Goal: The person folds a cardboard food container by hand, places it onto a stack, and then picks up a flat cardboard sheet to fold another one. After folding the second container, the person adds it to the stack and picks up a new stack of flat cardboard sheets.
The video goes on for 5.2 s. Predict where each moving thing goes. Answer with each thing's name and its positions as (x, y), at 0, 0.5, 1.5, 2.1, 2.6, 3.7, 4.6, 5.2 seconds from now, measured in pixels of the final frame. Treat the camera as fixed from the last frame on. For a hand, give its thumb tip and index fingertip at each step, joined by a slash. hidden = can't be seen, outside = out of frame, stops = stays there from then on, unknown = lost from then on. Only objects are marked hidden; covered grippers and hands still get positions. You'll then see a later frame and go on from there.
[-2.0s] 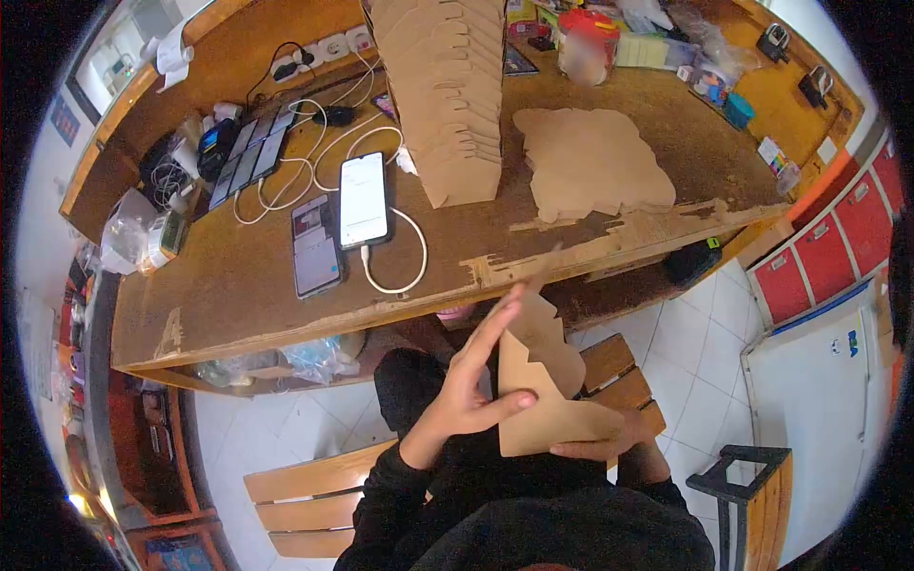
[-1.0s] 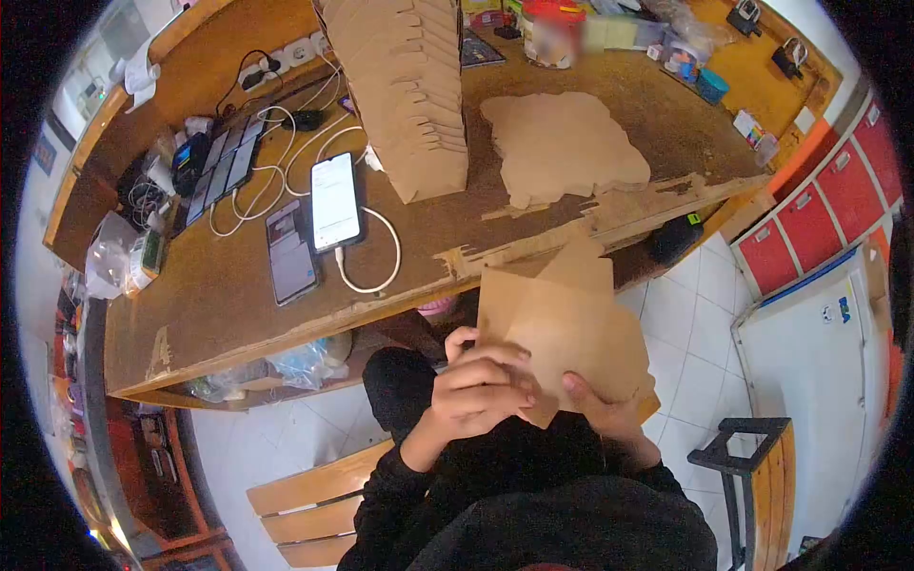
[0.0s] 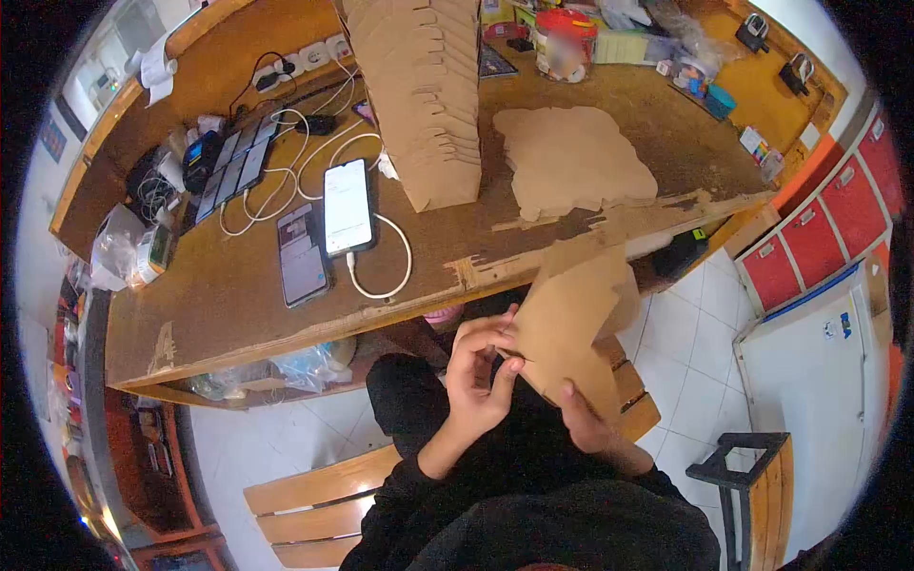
folded cardboard food container: (571, 325) (544, 341) (560, 377) (569, 374) (569, 379) (532, 290) outside outside
left hand: (522, 360)/(508, 338) (526, 366)/(504, 272) (544, 381)/(558, 343) (542, 380)/(546, 325) (529, 382)/(542, 326) (507, 389)/(505, 314) outside outside
right hand: (561, 381)/(564, 341) (547, 406)/(549, 354) (568, 396)/(560, 350) (573, 392)/(572, 350) (576, 391)/(561, 343) (568, 391)/(593, 255) outside outside

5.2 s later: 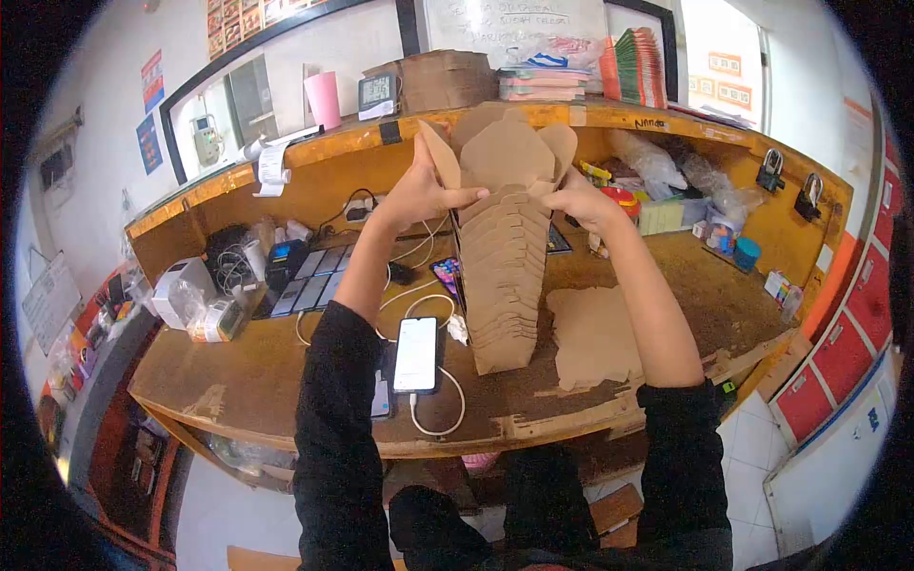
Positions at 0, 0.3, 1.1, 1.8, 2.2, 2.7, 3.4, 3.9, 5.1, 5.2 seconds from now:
left hand: (485, 193)/(443, 125) (490, 190)/(446, 128) (491, 202)/(454, 146) (476, 183)/(450, 161) (448, 172)/(458, 161) (435, 233)/(399, 203) (584, 357)/(568, 325) (510, 361)/(512, 342) (505, 341)/(511, 319) (506, 342)/(509, 312)
right hand: (531, 198)/(526, 153) (533, 193)/(528, 156) (539, 202)/(532, 176) (535, 178)/(524, 174) (539, 152)/(511, 147) (607, 368)/(603, 350) (651, 336)/(668, 320) (683, 326)/(679, 323) (668, 331)/(667, 325) (667, 332)/(665, 326)

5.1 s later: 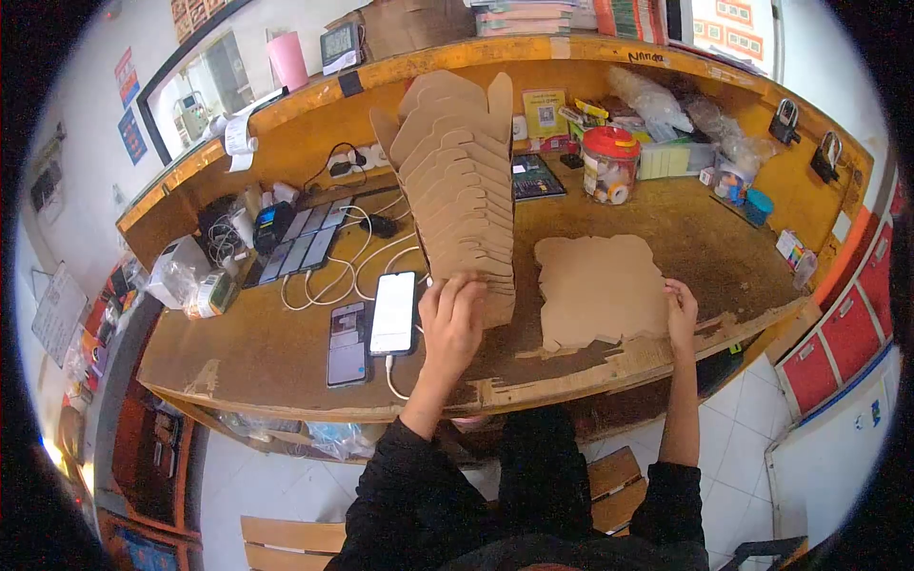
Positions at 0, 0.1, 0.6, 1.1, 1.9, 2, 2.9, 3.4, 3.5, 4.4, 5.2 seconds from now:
left hand: (474, 300)/(477, 277) (475, 302)/(474, 270) (476, 294)/(474, 263) (488, 275)/(474, 245) (482, 245)/(478, 218) (489, 247)/(486, 219) (491, 225)/(474, 175) (478, 199)/(467, 169) (479, 200)/(467, 169) (490, 173)/(472, 126) (559, 351)/(561, 322)
right hand: (668, 288)/(668, 282) (667, 289)/(665, 282) (666, 290)/(665, 284) (666, 292)/(665, 286) (665, 291)/(664, 287) (665, 290)/(664, 287) (664, 291)/(664, 287) (666, 292)/(665, 287) (666, 292)/(665, 288) (665, 292)/(666, 287) (585, 344)/(595, 319)

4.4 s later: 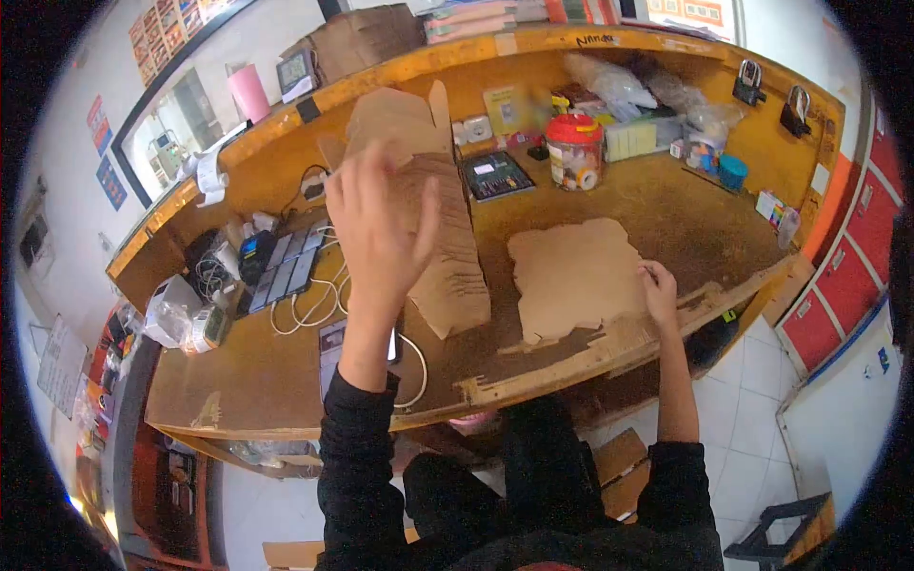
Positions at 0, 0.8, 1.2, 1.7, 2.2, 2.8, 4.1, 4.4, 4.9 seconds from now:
stack of flat cardboard sheets: (577, 278) (581, 272) (578, 274) (578, 264) (593, 267) (590, 266) (596, 263) (585, 261) (574, 265)
left hand: (427, 182)/(400, 141) (539, 343)/(537, 314) (538, 313)/(535, 313) (534, 305)/(530, 283) (542, 339)/(546, 322) (538, 326)/(530, 300) (525, 339)/(527, 330) (525, 325)/(533, 318) (533, 321)/(522, 309)
right hand: (643, 271)/(643, 265) (563, 332)/(571, 306) (550, 320)/(551, 308) (571, 304)/(573, 300) (591, 307)/(592, 296) (586, 304)/(590, 302) (589, 301)/(598, 283) (566, 311)/(563, 292) (551, 332)/(552, 299)

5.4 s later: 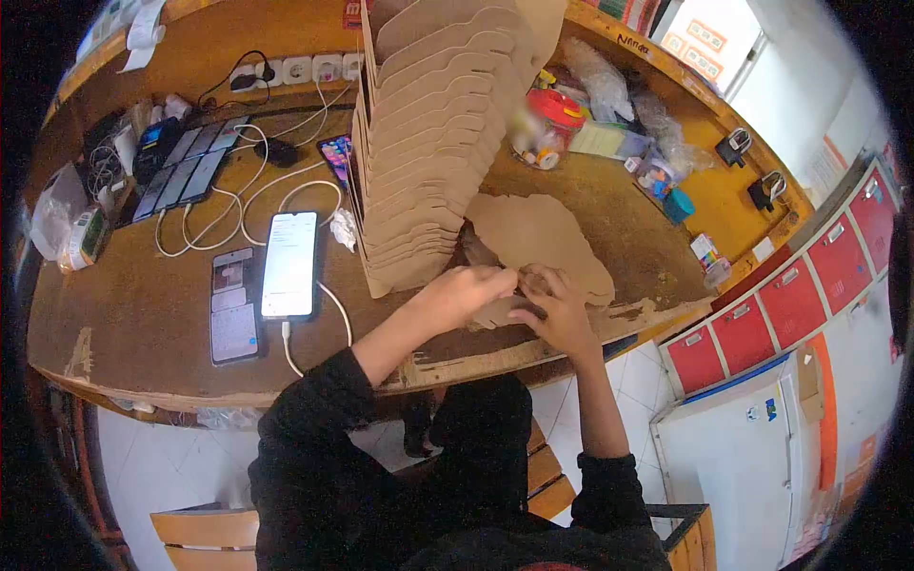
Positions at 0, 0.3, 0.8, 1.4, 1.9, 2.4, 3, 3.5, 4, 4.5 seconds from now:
stack of flat cardboard sheets: (540, 246) (547, 246) (544, 246) (541, 247) (539, 249) (538, 249) (538, 249) (545, 242) (558, 242) (585, 247)
stack of flat cardboard sheets: hidden hidden hidden hidden hidden hidden hidden (502, 285) (509, 290) (537, 302)
left hand: (494, 298)/(496, 289) (503, 308)/(501, 294) (487, 307)/(487, 302) (499, 310)/(498, 300) (498, 315)/(504, 292) (505, 304)/(502, 286) (505, 301)/(500, 286) (488, 321)/(492, 299) (497, 295)/(512, 276) (545, 274)/(545, 263)
right hand: (517, 314)/(521, 285) (542, 291)/(544, 274) (536, 299)/(536, 283) (526, 310)/(522, 286) (528, 304)/(524, 283) (523, 306)/(521, 284) (523, 306)/(524, 285) (540, 285)/(537, 268) (547, 281)/(544, 263) (556, 276)/(559, 259)

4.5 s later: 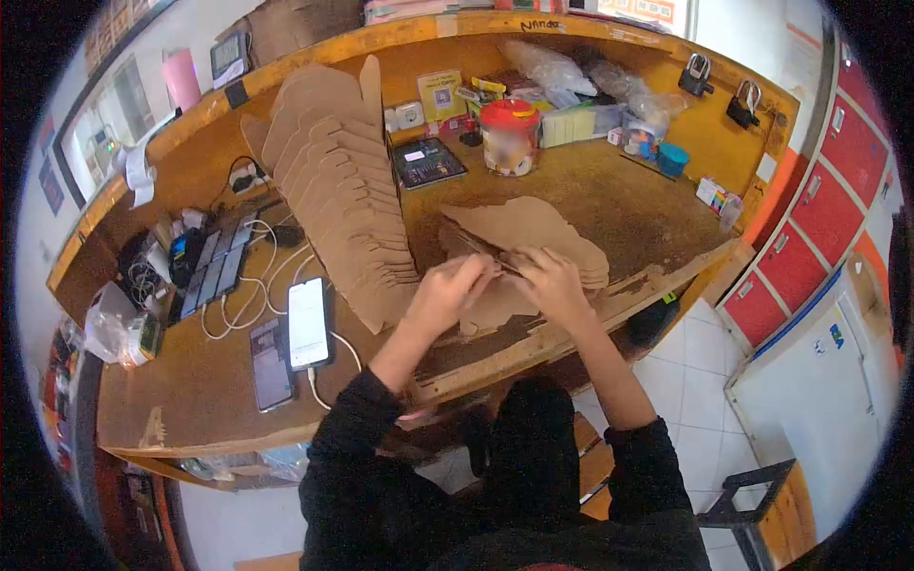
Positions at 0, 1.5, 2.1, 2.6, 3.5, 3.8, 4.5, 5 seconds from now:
stack of flat cardboard sheets: (528, 238) (607, 223) (589, 246) (591, 241) (584, 291) (541, 256) (550, 431) (510, 467)
stack of flat cardboard sheets: (500, 303) hidden outside outside outside outside hidden hidden
left hand: (491, 275)/(485, 266) outside outside (232, 22)/(237, 14) (505, 250)/(478, 213) (488, 257)/(464, 233) (490, 449)/(471, 426) (466, 461)/(456, 443)
right hand: (515, 273)/(514, 257) (671, 258)/(672, 255) (650, 258)/(664, 257) (647, 263)/(663, 258) (674, 282)/(743, 246) (613, 252)/(634, 224) (599, 462)/(645, 434) (607, 524)/(626, 515)

